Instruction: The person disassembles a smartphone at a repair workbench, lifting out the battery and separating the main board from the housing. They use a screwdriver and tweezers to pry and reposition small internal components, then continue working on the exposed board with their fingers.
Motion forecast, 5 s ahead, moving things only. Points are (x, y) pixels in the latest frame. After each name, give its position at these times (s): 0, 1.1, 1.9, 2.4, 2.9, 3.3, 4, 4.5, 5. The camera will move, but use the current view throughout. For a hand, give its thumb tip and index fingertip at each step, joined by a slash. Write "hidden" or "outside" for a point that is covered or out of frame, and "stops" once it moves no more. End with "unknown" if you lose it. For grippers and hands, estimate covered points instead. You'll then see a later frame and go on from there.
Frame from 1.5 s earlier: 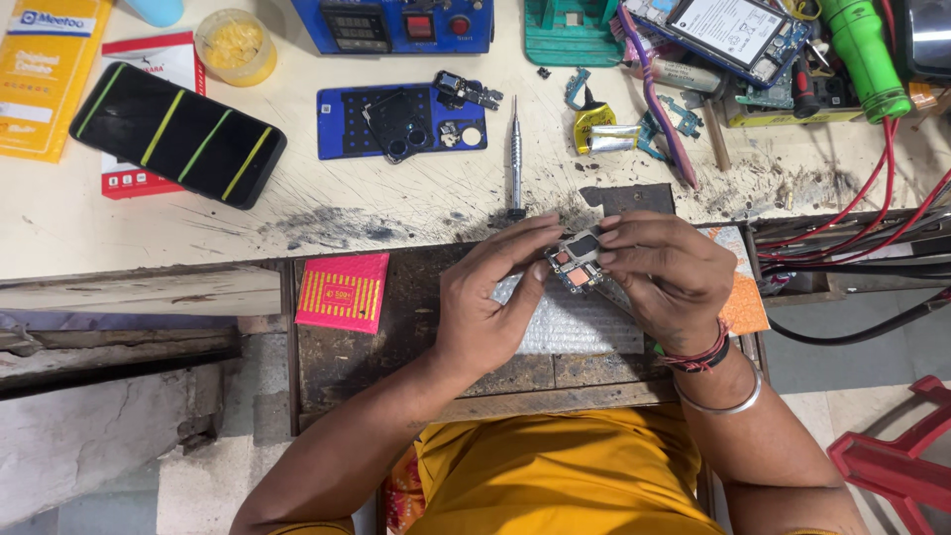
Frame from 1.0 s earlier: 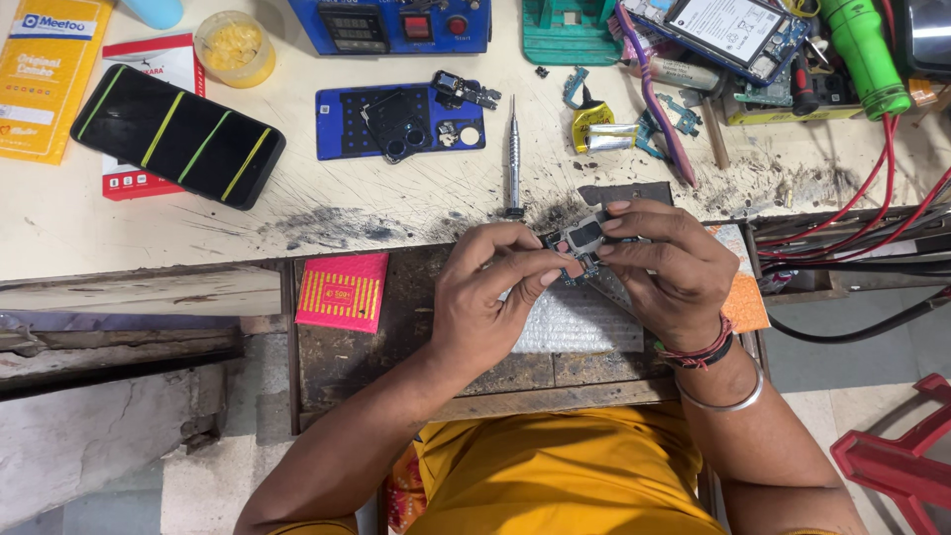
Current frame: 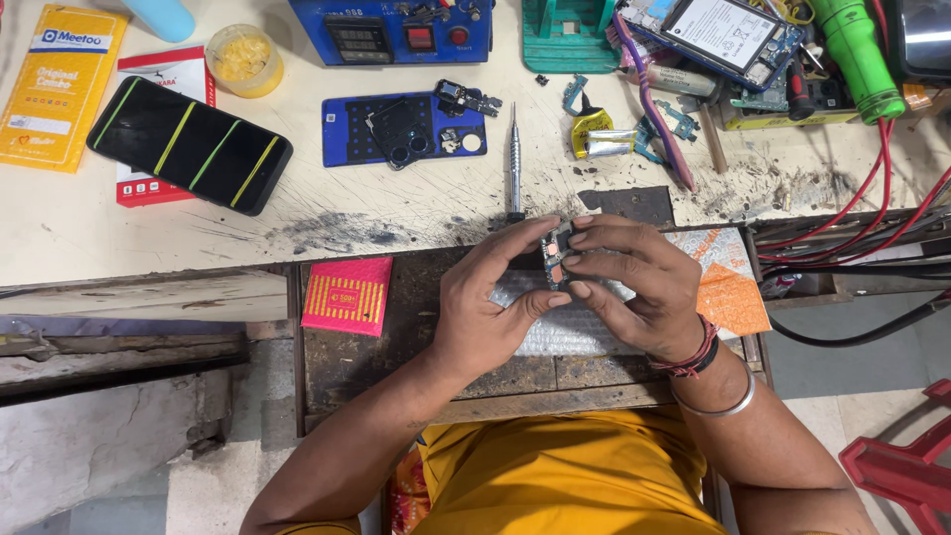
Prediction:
blue smartphone main board: (557, 257) (571, 277) (560, 258) (531, 256) (520, 253) (528, 262) (539, 262) (532, 257) (530, 263)
tiny phone camera module: hidden hidden (595, 246) (483, 128) (451, 138) stops
left hand: (570, 300)/(547, 221) (579, 322)/(575, 246) (575, 293)/(553, 211) (515, 246)/(542, 203) (483, 222)/(547, 203) (503, 234)/(546, 208) (557, 281)/(549, 221) stops
right hand: (570, 281)/(572, 261) (576, 298)/(586, 288) (609, 253)/(626, 241) (508, 133)/(515, 122) (532, 157)/(536, 141) (555, 245)/(560, 225) (562, 262)/(562, 241) (569, 256)/(567, 235) (559, 250)/(561, 234)

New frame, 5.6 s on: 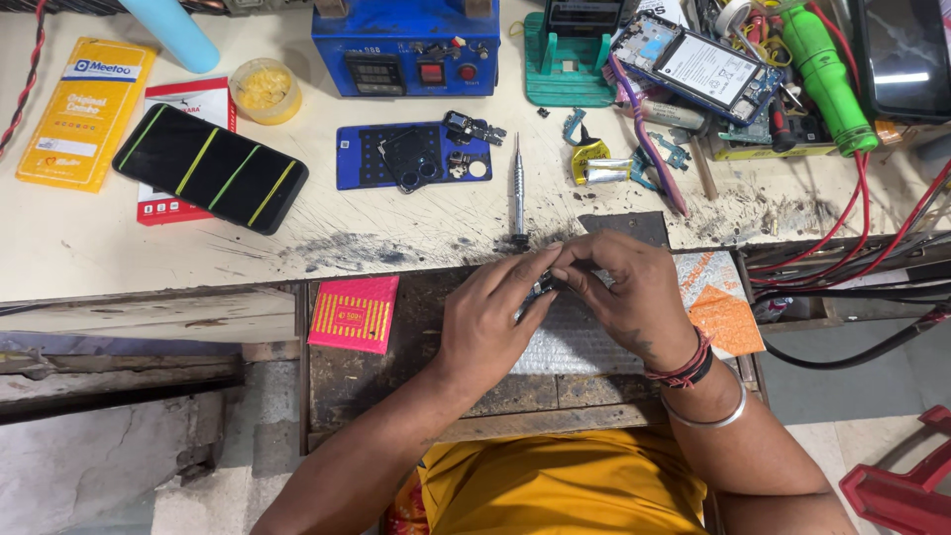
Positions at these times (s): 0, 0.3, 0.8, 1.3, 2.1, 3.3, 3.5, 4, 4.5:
blue smartphone main board: (538, 290) (539, 289) (537, 289) (536, 279) (540, 271) (545, 265) (545, 271) (562, 288) (539, 263)
small camera module with metal connector: hidden hidden hidden (554, 256) (563, 247) (462, 161) stops
left hand: (552, 298)/(553, 243) (554, 300)/(554, 244) (555, 298)/(553, 240) (557, 293)/(550, 230) (562, 292)/(548, 230) (576, 292)/(552, 221) (573, 296)/(554, 224) (556, 300)/(552, 248) (527, 272)/(507, 252)
right hand: (557, 272)/(566, 256) (558, 273)/(567, 256) (561, 269)/(569, 256) (564, 264)/(571, 254) (577, 238)/(584, 236) (581, 244)/(587, 226) (578, 269)/(577, 258) (587, 260)/(584, 250) (570, 280)/(568, 257)

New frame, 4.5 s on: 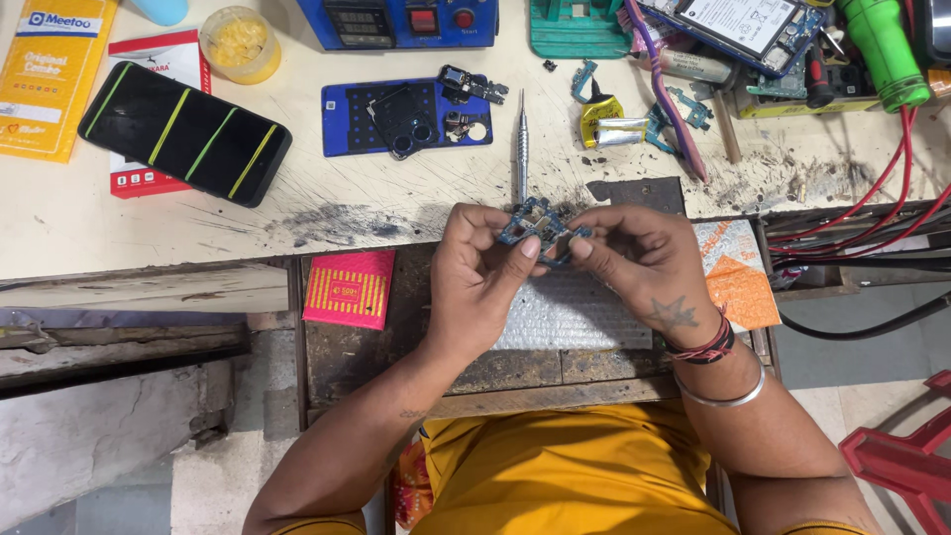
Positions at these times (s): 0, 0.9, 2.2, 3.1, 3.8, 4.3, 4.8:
blue smartphone main board: (544, 232) (559, 244) (555, 267) (557, 271) (547, 268) (550, 271) (555, 277)
left hand: (531, 242)/(510, 221) (568, 288)/(553, 211) (570, 308)/(577, 251) (568, 313)/(580, 257) (573, 326)/(567, 244) (572, 323)/(573, 247) (575, 329)/(581, 253)
right hand: (577, 250)/(575, 225) (601, 225)/(599, 204) (572, 258)/(574, 236) (569, 267)/(574, 247) (565, 262)/(571, 243) (565, 266)/(570, 243) (563, 281)/(570, 253)

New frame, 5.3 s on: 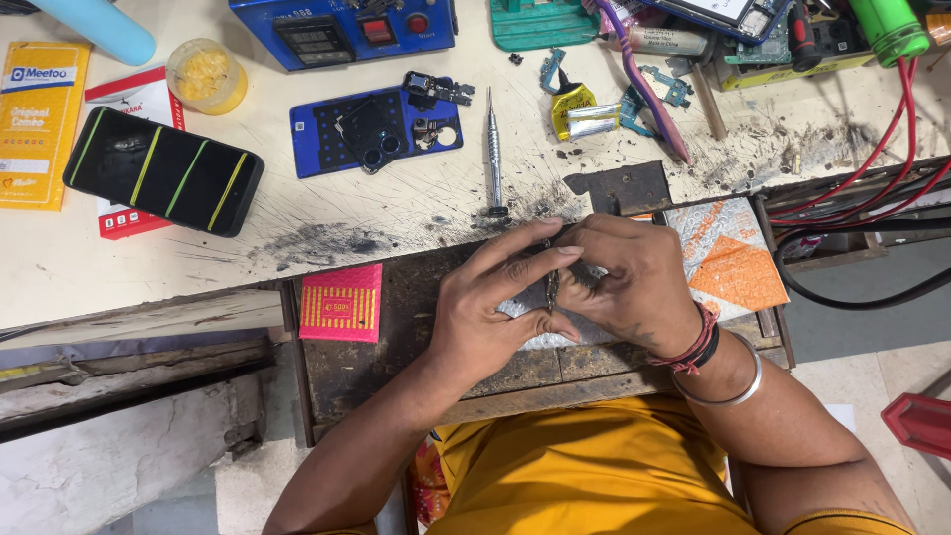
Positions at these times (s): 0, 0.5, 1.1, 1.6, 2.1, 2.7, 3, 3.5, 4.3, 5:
blue smartphone main board: (551, 278) (553, 279) (551, 280) (540, 275) (539, 274) (552, 282) (553, 281) (551, 281) (517, 263) (517, 263)
left hand: (576, 334)/(574, 251) (578, 338)/(574, 253) (578, 342)/(571, 252) (572, 335)/(561, 244) (569, 333)/(558, 242) (574, 332)/(576, 256) (577, 338)/(573, 256) (577, 347)/(571, 259) (497, 296)/(532, 213) (507, 264)/(538, 236)
right hand: (559, 271)/(565, 252) (563, 271)/(567, 254) (565, 270)/(565, 254) (561, 266)/(564, 248) (557, 260)/(559, 243) (562, 275)/(568, 249) (566, 269)/(569, 250) (567, 269)/(573, 257) (554, 278)/(547, 260) (527, 296)/(528, 284)

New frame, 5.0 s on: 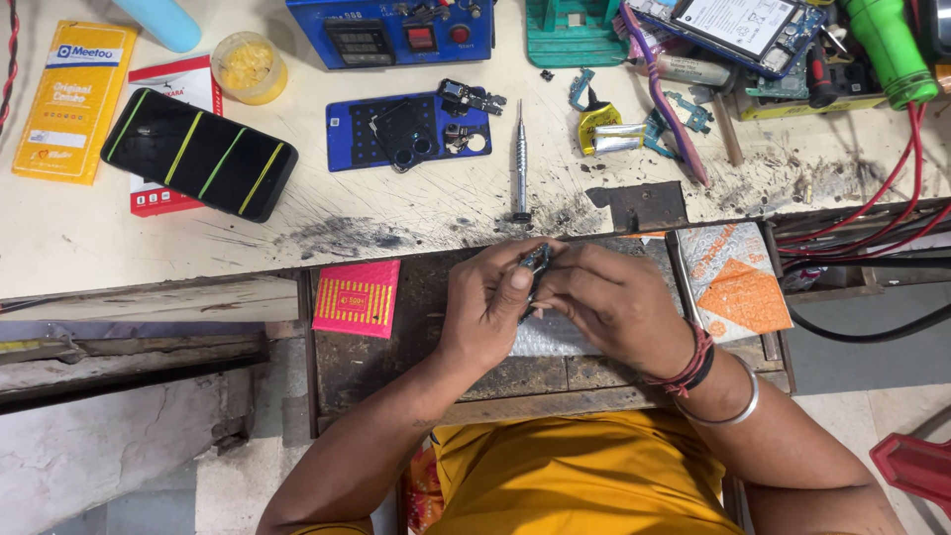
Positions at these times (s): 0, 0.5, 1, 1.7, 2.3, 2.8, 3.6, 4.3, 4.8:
blue smartphone main board: (533, 270) (532, 267) (535, 262) (527, 271) (519, 282) (518, 285) (507, 281) (508, 289) (510, 292)
left hand: (526, 270)/(554, 246) (524, 258)/(546, 242) (531, 252)/(548, 239) (505, 248)/(550, 240) (493, 263)/(535, 258) (494, 270)/(533, 257) (461, 264)/(529, 255) (477, 279)/(524, 263) (482, 292)/(524, 264)
right hand: (540, 303)/(544, 291) (540, 303)/(543, 285) (543, 302)/(547, 287) (542, 294)/(547, 283) (527, 312)/(534, 298) (524, 315)/(535, 301) (526, 304)/(532, 286) (526, 312)/(533, 298) (527, 315)/(537, 302)

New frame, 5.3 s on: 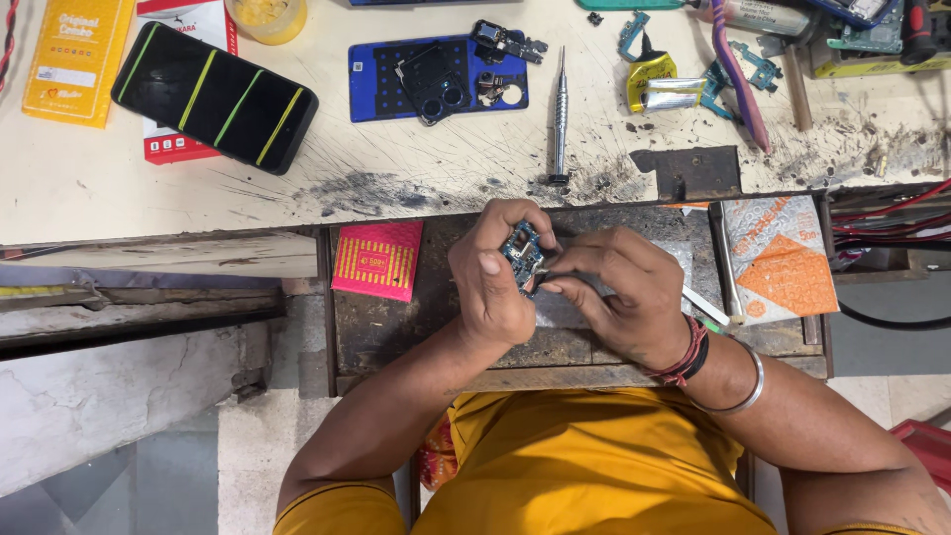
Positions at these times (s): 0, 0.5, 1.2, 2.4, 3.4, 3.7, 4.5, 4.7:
blue smartphone main board: (522, 256) (534, 259) (484, 225) (546, 244) (525, 239) (523, 242) (531, 247) (536, 247)
left hand: (485, 258)/(543, 225) (510, 260)/(552, 232) (454, 224)/(499, 195) (539, 249)/(569, 217) (467, 190)/(555, 222) (460, 192)/(553, 218) (480, 221)/(560, 222) (496, 227)/(566, 228)
right hand: (547, 284)/(558, 262) (550, 278)/(561, 264) (523, 363)/(526, 356) (558, 288)/(573, 284) (569, 336)/(599, 329) (591, 292)/(626, 299) (578, 289)/(589, 271) (563, 292)/(571, 268)

